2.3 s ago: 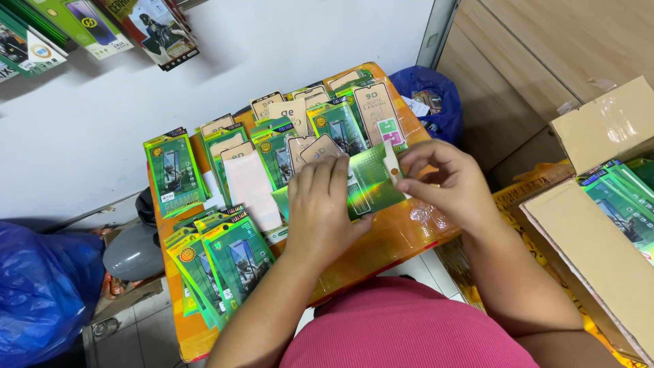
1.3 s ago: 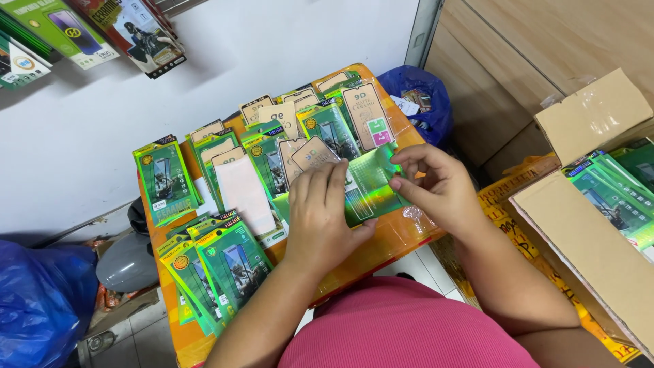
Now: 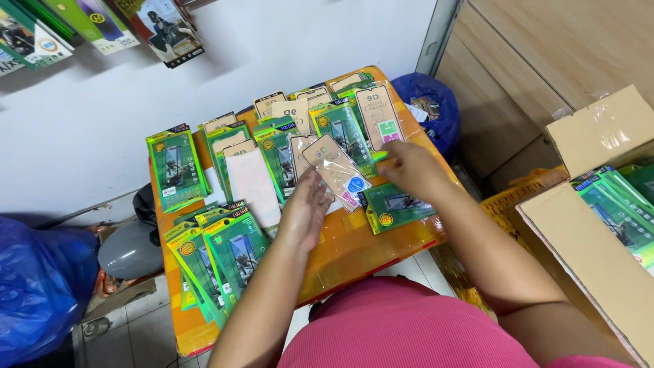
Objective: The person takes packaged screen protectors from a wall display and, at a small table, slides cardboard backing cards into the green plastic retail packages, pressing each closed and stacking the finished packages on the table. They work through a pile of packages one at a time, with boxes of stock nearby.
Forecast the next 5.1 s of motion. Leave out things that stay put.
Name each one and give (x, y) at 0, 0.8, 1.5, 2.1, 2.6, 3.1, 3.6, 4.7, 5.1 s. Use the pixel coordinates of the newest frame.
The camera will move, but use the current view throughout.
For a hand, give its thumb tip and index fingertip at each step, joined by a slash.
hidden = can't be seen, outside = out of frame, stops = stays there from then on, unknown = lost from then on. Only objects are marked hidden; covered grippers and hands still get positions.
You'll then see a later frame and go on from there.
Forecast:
green retail package: (342, 131) (327, 113) (368, 188) (407, 194) (418, 204) (433, 199) (421, 193) (418, 204) (417, 205)
tan 9D screen protector: (337, 172) (350, 113) (417, 199) hidden outside hidden hidden hidden hidden
left hand: (311, 174)/(315, 164) (310, 175)/(313, 161) (356, 170)/(371, 162) (412, 226)/(394, 154) (416, 241)/(399, 167) (422, 236)/(403, 161) (418, 225)/(400, 157) (408, 221)/(410, 167) (415, 226)/(414, 171)
right hand: (381, 180)/(381, 153) (350, 134)/(375, 85) (365, 195)/(371, 158) (472, 242)/(539, 103) (491, 236)/(600, 121) (540, 234)/(508, 162) (483, 236)/(472, 156) (447, 203)/(466, 161) (446, 212)/(467, 164)

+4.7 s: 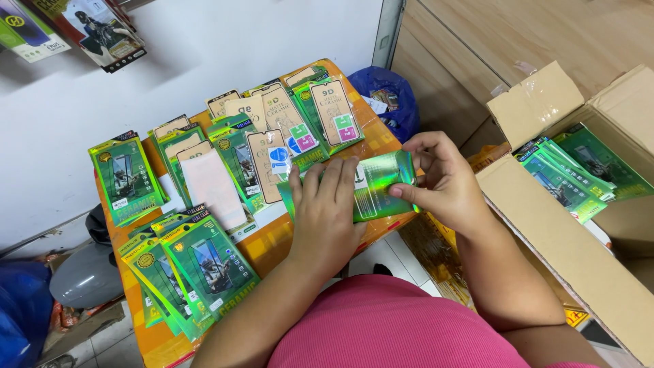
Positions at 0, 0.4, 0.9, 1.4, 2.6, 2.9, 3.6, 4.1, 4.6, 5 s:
green retail package: (353, 190) (352, 190) (347, 172) (339, 177) (231, 187) (213, 193) (260, 164) (342, 169) (336, 193) (336, 193)
green retail package: (316, 114) (316, 114) (316, 114) (316, 114) (316, 114) (316, 114) (316, 114) (316, 114) (322, 120) (289, 151)
tan 9D screen protector: (336, 112) (336, 112) (336, 112) (336, 112) (336, 112) (336, 112) (336, 112) (336, 112) (336, 118) (319, 142)
left hand: (360, 212)/(352, 159) (366, 216)/(356, 162) (350, 192)/(350, 169) (318, 190)/(323, 174) (337, 215)/(313, 164) (332, 213)/(310, 162) (364, 222)/(317, 160) (293, 181)/(293, 170) (300, 173)/(315, 164) (282, 188)/(298, 158)
right hand: (394, 190)/(406, 149) (394, 200)/(409, 152) (364, 221)/(355, 153) (387, 215)/(356, 159) (347, 201)/(344, 167) (351, 199)/(345, 168) (352, 226)/(332, 156) (370, 190)/(359, 141) (347, 146)/(362, 107) (353, 180)/(338, 147)

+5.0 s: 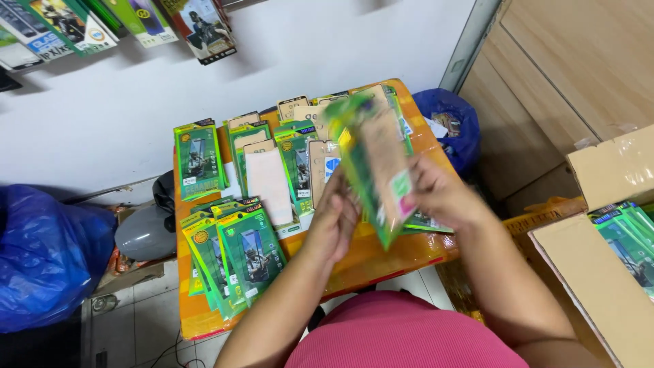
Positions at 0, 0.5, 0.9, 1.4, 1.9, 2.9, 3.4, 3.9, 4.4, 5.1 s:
green retail package: (366, 172) (356, 271) (317, 251) (318, 269) (327, 267) (321, 249) (331, 250) (358, 225) (408, 217) (416, 216)
tan 9D screen protector: (386, 164) (362, 196) (477, 141) (432, 262) (407, 260) hidden hidden hidden hidden hidden
tan 9D screen protector: (324, 170) (324, 170) (324, 170) (324, 170) (324, 170) (324, 170) (324, 170) (324, 170) (324, 170) (327, 185)
left hand: (338, 198)/(356, 170) (352, 251)/(378, 223) (350, 274)/(326, 204) (336, 295)/(332, 215) (355, 301)/(337, 212) (365, 272)/(346, 197) (365, 271)/(360, 203) (366, 232)/(357, 198) (362, 226)/(363, 212) (289, 150)/(274, 162)
right hand: (406, 202)/(397, 167) (372, 213)/(376, 155) (499, 159)/(498, 118) (451, 229)/(433, 233) (447, 230)/(439, 185) (395, 229)/(389, 182) (393, 237)/(390, 196) (380, 265)/(358, 212) (411, 233)/(398, 203) (340, 213)/(340, 175)

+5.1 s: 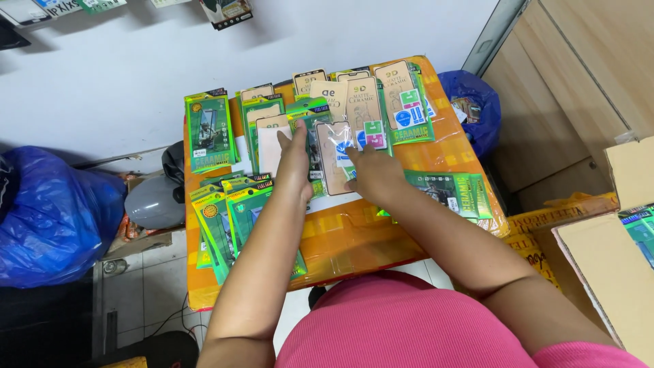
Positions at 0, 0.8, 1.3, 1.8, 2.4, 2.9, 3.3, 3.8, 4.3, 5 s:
green retail package: (313, 148) (345, 160) (342, 165) (353, 166) (336, 177) (346, 178) (345, 194) (353, 239) stops
tan 9D screen protector: (338, 157) (383, 126) (439, 122) (386, 153) hidden hidden hidden hidden hidden hidden
white-sleeved screen protector: (272, 151) (272, 151) (272, 151) (272, 151) (272, 151) (272, 151) (272, 151) (290, 162) (290, 143) (322, 120)
dark green Ceramics package: hidden hidden hidden hidden hidden hidden hidden (308, 206) (305, 196) (322, 163)
left hand: (300, 119)/(283, 132) (363, 174)/(329, 124) (357, 186)/(334, 126) (369, 191)/(346, 137) (365, 201)/(367, 152) (373, 209)/(368, 158) (346, 214)/(303, 152) (258, 123)/(243, 120) (276, 118)/(255, 114) (338, 169)/(341, 138)
right hand: (348, 188)/(350, 150) (379, 149)/(364, 139) (441, 126)/(445, 102) (453, 135)/(454, 112) (389, 171)/(399, 145) (386, 173)/(397, 146) (353, 241)/(343, 171) (317, 198)/(321, 167) (306, 190)/(304, 167) (344, 159)/(344, 139)

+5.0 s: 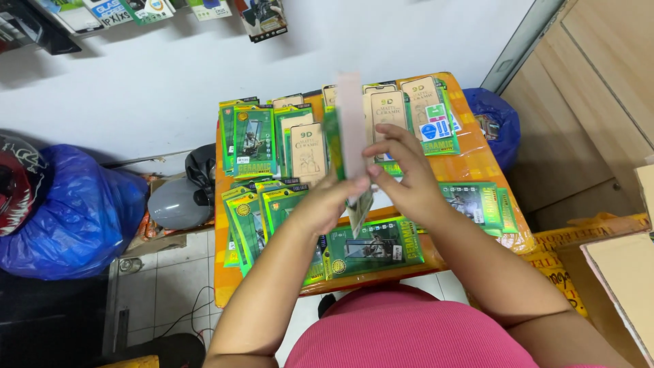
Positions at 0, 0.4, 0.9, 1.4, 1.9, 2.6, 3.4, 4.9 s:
white-sleeved screen protector: (352, 133) (507, 138) (473, 184) (490, 174) (473, 170) (432, 182) hidden hidden
dark green Ceramics package: (345, 174) (373, 171) (360, 184) (371, 190) (374, 191) (394, 188) (377, 190) (412, 247)
left hand: (363, 180)/(363, 150) (393, 210)/(342, 138) (377, 218)/(347, 155) (381, 230)/(357, 159) (388, 234)/(362, 160) (401, 235)/(373, 155) (386, 225)/(375, 157) (361, 124)/(370, 129)
right hand: (368, 171)/(369, 151) (478, 158)/(495, 95) (449, 234)/(471, 145) (463, 217)/(490, 137) (518, 220)/(540, 112) (447, 221)/(427, 185) (426, 188)/(438, 158) (401, 150)/(420, 133)

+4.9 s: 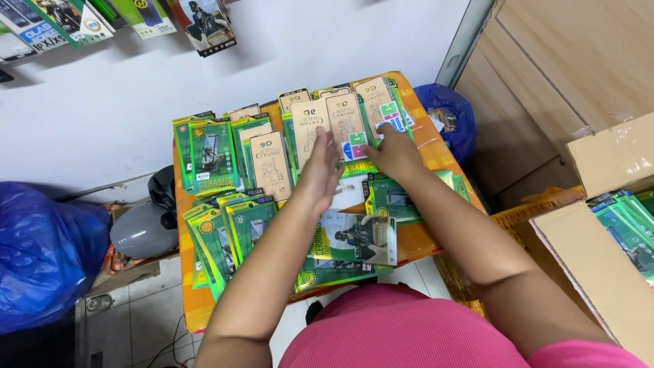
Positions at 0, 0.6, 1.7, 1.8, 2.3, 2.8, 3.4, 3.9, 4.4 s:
green retail package: (357, 165) (369, 124) (357, 174) (355, 176) (367, 183) (380, 179) (359, 185) (362, 190) (338, 215)
tan 9D screen protector: (347, 127) (376, 89) (507, 118) (483, 126) (468, 152) hidden hidden hidden hidden
left hand: (319, 129)/(331, 132) (316, 126)/(332, 129) (374, 217)/(342, 143) (371, 217)/(347, 146) (386, 232)/(359, 153) (388, 230)/(361, 148) (380, 216)/(370, 147) (389, 226)/(370, 155) (268, 208)/(246, 173)
right hand: (362, 150)/(380, 132) (383, 120)/(389, 114) (508, 146)/(485, 81) (462, 172)/(498, 74) (432, 204)/(503, 91) (467, 217)/(432, 132) (423, 181)/(433, 156) (402, 196)/(415, 158) (366, 250)/(338, 201)

